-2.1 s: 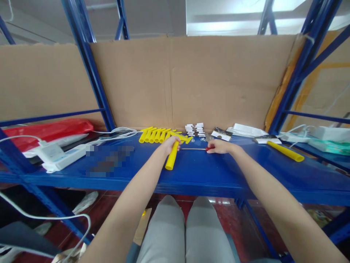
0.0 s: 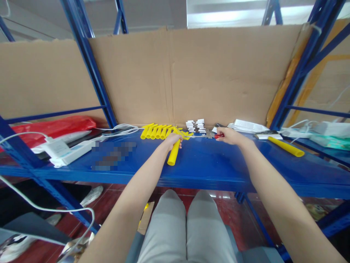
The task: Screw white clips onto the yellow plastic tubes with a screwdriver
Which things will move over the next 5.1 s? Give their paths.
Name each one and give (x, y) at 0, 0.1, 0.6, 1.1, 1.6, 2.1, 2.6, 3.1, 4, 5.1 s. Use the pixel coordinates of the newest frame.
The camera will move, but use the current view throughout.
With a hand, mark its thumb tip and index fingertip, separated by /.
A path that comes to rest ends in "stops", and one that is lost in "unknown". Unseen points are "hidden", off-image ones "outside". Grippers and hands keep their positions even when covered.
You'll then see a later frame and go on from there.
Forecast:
red-handled screwdriver: (211, 136) (211, 136) (212, 137) (211, 137) (210, 136) (206, 133) (205, 132) (204, 132) (203, 130) (203, 137)
left hand: (182, 140)/(182, 138) (182, 140)/(182, 138) (182, 140)/(182, 138) (183, 141)/(183, 138) (182, 140)/(182, 138) (180, 140)/(180, 138) (179, 139)/(180, 138) (178, 136)/(178, 135) (177, 132)/(176, 133) (176, 137)/(176, 138)
right hand: (217, 138)/(220, 137) (218, 138)/(220, 137) (218, 139)/(219, 137) (218, 139)/(219, 137) (217, 137)/(217, 137) (215, 132)/(214, 133) (215, 130)/(213, 130) (214, 132)/(213, 131) (210, 133)/(212, 131) (209, 139)/(210, 138)

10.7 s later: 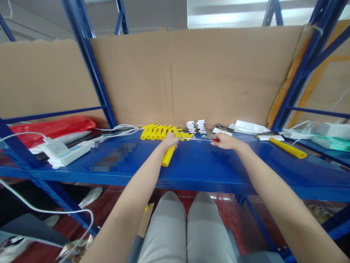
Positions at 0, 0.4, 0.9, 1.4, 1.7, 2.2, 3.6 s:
right hand: (212, 143)/(213, 144) (212, 143)/(213, 144) (212, 143)/(214, 143) (214, 145)/(214, 144) (211, 148)/(211, 147) (192, 141)/(192, 141) (208, 135)/(205, 136)

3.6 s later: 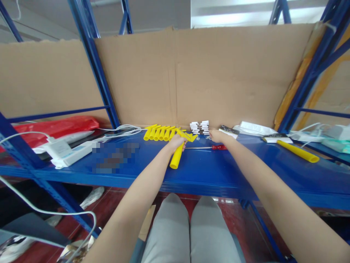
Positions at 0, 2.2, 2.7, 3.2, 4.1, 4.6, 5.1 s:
yellow plastic tube with angled head: (179, 150) (194, 141) (191, 140) (173, 145) (181, 150) (182, 150) (175, 144)
left hand: (187, 142)/(186, 141) (199, 135)/(199, 133) (196, 132)/(196, 131) (179, 133)/(179, 131) (194, 143)/(195, 142) (193, 141)/(194, 137) (183, 133)/(181, 127)
right hand: (212, 137)/(209, 137) (218, 140)/(212, 138) (216, 138)/(211, 138) (209, 142)/(201, 141) (201, 137)/(200, 141) (201, 137)/(203, 140) (207, 135)/(207, 137)

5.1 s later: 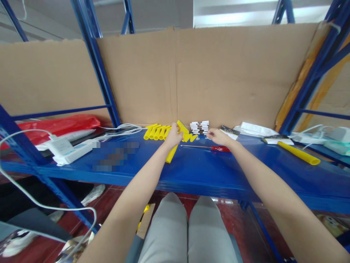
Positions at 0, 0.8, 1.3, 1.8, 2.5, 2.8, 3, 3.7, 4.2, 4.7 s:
red-handled screwdriver: (208, 148) (207, 147) (212, 145) (217, 140) (218, 140) (218, 140) (215, 137) (210, 132) (207, 134) (208, 134)
left hand: (183, 133)/(181, 127) (180, 135)/(178, 129) (180, 136)/(180, 133) (189, 142)/(188, 139) (189, 142)/(188, 138) (190, 142)/(187, 137) (189, 144)/(187, 136) (179, 137)/(180, 128) stops
right hand: (207, 135)/(207, 137) (213, 150)/(216, 150) (219, 148)/(222, 146) (220, 144)/(225, 142) (222, 143)/(226, 142) (222, 143)/(226, 142) (223, 139)/(226, 140) (219, 134)/(217, 132) (212, 138)/(213, 139) (214, 136)/(214, 135)

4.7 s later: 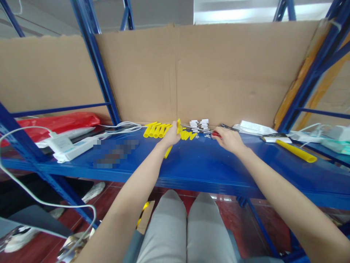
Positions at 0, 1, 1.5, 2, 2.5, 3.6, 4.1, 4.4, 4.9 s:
right hand: (213, 134)/(213, 133) (211, 136)/(214, 136) (211, 137)/(212, 139) stops

